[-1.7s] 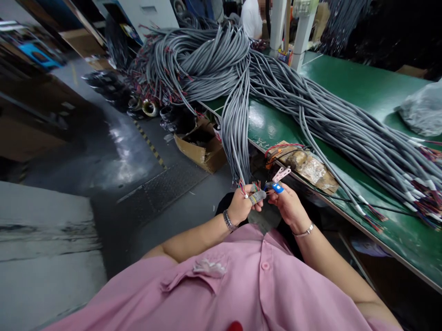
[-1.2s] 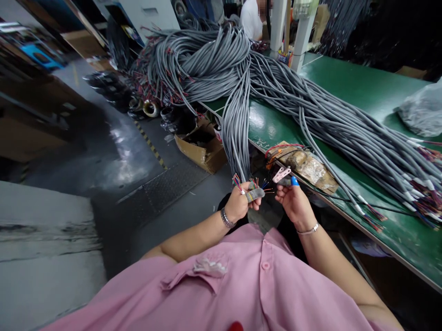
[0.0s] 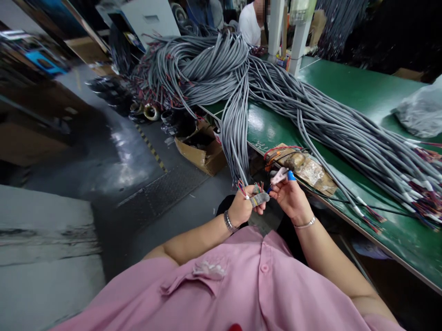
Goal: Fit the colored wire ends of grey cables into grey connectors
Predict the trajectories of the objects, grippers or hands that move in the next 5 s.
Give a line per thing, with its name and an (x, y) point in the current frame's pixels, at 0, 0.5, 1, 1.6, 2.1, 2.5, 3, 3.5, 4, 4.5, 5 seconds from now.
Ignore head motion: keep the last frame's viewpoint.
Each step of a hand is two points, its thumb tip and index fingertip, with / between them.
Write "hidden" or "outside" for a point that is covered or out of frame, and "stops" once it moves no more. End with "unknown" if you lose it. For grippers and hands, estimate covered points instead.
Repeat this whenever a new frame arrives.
grey cable with colored wire ends: (258, 197) (261, 192) (262, 192) (261, 192) (259, 195) (261, 192) (256, 192) (261, 190) (258, 193) (258, 187) (260, 191)
left hand: (268, 196)/(265, 200) (272, 189)/(267, 194) (272, 189)/(267, 195) (271, 190)/(266, 196) (269, 191)/(265, 196) (270, 188)/(266, 195) (265, 187)/(261, 194) (270, 187)/(265, 194) (266, 189)/(261, 193) (267, 182)/(261, 188) (271, 187)/(263, 191)

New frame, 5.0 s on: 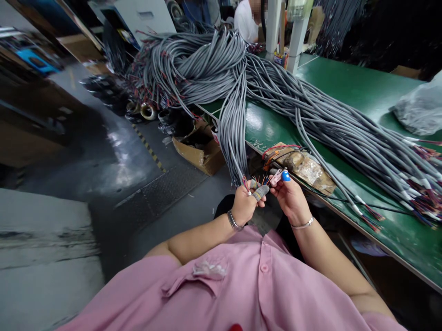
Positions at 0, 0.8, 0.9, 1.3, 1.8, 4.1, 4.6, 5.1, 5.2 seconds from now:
grey cable with colored wire ends: (259, 190) (255, 191) (256, 189) (259, 189) (254, 194) (235, 214) (256, 206) (251, 207) (249, 207)
left hand: (269, 187)/(262, 190) (264, 187)/(258, 191) (265, 185)/(259, 189) (267, 184)/(262, 189) (263, 191)/(261, 194) (246, 218)/(238, 225) (260, 219)/(259, 215) (259, 214)/(257, 208) (257, 211)/(255, 208)
right hand: (284, 173)/(276, 175) (288, 173)/(278, 177) (287, 171)/(277, 176) (286, 170)/(279, 175) (292, 188)/(281, 192) (281, 244)/(280, 242) (260, 212)/(259, 213) (257, 204)/(258, 205) (258, 202)/(261, 203)

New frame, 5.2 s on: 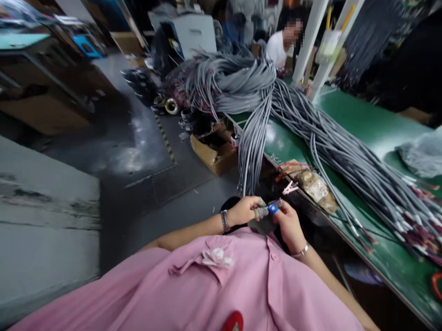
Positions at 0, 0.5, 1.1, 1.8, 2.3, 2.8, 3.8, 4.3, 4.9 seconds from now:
grey cable with colored wire ends: (261, 211) (263, 211) (261, 204) (265, 207) (262, 205) (263, 205) (262, 210) (262, 211) (272, 199)
left hand: (268, 215)/(264, 213) (271, 214)/(265, 214) (267, 206)/(266, 210) (272, 207)/(269, 215) (268, 206)/(265, 211) (269, 206)/(266, 211) (270, 211)/(264, 216) (270, 214)/(264, 218) (278, 200)/(277, 204)
right hand: (270, 208)/(271, 209) (269, 206)/(270, 205) (274, 206)/(275, 208) (275, 201)/(275, 206) (272, 204)/(271, 205) (274, 203)/(273, 206) (277, 203)/(276, 208) (282, 201)/(281, 206) (300, 185)/(286, 190)

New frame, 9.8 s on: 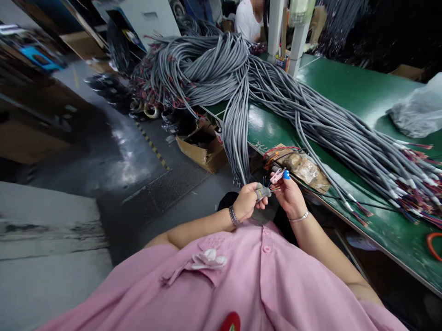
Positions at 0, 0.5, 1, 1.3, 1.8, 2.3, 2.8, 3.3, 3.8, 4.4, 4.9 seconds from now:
grey cable with colored wire ends: (262, 191) (261, 190) (258, 192) (258, 189) (258, 192) (261, 199) (259, 197) (260, 201) (254, 194) stops
left hand: (269, 190)/(266, 195) (267, 189)/(265, 194) (265, 190)/(263, 196) (265, 187)/(263, 193) (265, 189)/(263, 194) (268, 199)/(265, 200) (268, 198)/(265, 200) (271, 204)/(266, 205) (260, 191)/(260, 195) (261, 193)/(260, 196) (263, 194)/(261, 197)
right hand: (284, 172)/(277, 173) (285, 172)/(277, 174) (284, 172)/(276, 175) (285, 171)/(278, 174) (289, 171)/(275, 178) (272, 191)/(273, 193) (270, 197)/(269, 192) (265, 193)/(267, 196) (265, 189)/(266, 192) stops

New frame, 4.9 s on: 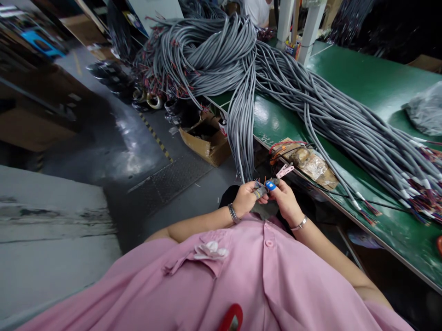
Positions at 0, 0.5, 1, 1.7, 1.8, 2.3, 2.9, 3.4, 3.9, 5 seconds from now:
right hand: (269, 184)/(270, 186) (269, 186)/(271, 188) (283, 181)/(276, 184) (291, 166)/(284, 172) (291, 166)/(283, 170) (298, 166)/(282, 172) (292, 166)/(283, 170) (299, 166)/(282, 171) (293, 168)/(284, 172) (280, 184)/(277, 187)

